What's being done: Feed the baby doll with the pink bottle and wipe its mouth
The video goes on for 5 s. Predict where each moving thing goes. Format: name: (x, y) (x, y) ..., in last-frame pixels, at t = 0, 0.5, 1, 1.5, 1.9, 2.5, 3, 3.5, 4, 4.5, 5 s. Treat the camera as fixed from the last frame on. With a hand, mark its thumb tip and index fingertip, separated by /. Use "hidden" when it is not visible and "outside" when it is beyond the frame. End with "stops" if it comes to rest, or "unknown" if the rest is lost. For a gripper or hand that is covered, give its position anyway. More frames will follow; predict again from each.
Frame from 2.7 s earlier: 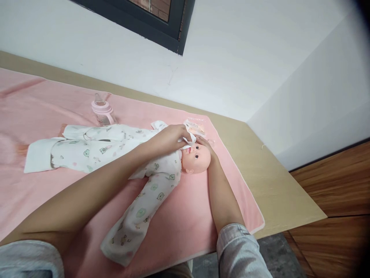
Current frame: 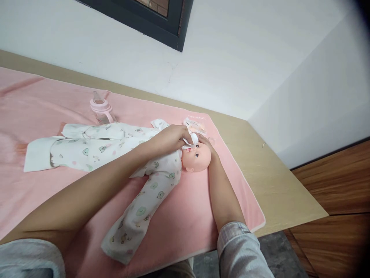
white wipe: (192, 141) (191, 138) (182, 124) (180, 124) (196, 131) (196, 119) (195, 125) (195, 125) (195, 125) (195, 125) hidden
pink baby bottle: (101, 110) (101, 110) (101, 110) (101, 110) (101, 110) (101, 110) (101, 110) (96, 108) (123, 106) (157, 104) (173, 122)
clear bottle cap: (212, 141) (212, 141) hidden hidden hidden hidden hidden (211, 141) (211, 141) (231, 119) (196, 105)
left hand: (185, 142)/(192, 147) (184, 140)/(191, 145) (179, 128)/(184, 130) (176, 124)/(179, 124) (167, 119)/(170, 117) (121, 79)/(125, 77) (107, 81)/(102, 69) (104, 114)/(96, 97) unknown
right hand: (196, 135)/(193, 133) (196, 135)/(193, 133) (202, 127)/(199, 125) (187, 130)/(181, 131) (202, 129)/(199, 126) (199, 123)/(199, 116) (212, 127)/(212, 121) (206, 141)/(214, 133) (209, 142)/(218, 136) (226, 118)/(235, 113) (191, 114)/(203, 86)

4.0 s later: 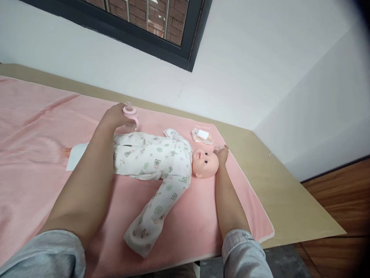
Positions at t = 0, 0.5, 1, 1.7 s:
pink baby bottle: (148, 119) (175, 117) (189, 132) (192, 132)
clear bottle cap: (218, 149) (237, 129) (209, 120) (204, 121)
right hand: (216, 150)/(225, 145) (232, 129)/(240, 124) (205, 127)/(213, 104) (189, 132)/(207, 106)

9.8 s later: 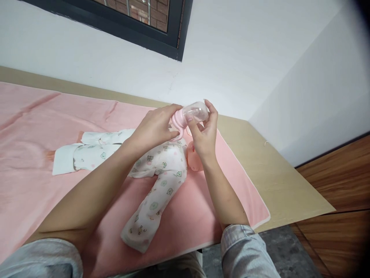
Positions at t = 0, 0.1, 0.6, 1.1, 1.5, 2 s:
pink baby bottle: (178, 123) (176, 119) (136, 106) (123, 115) (121, 117) (120, 118)
clear bottle cap: (198, 112) (208, 109) (220, 138) (214, 143) stops
left hand: (176, 131)/(185, 114) (172, 127)/(180, 111) (139, 116)/(133, 100) (134, 126)/(120, 108) (130, 127)/(117, 112) (123, 122)/(103, 101)
right hand: (190, 116)/(207, 97) (203, 112)/(219, 95) (216, 138)/(224, 133) (218, 137)/(223, 138) stops

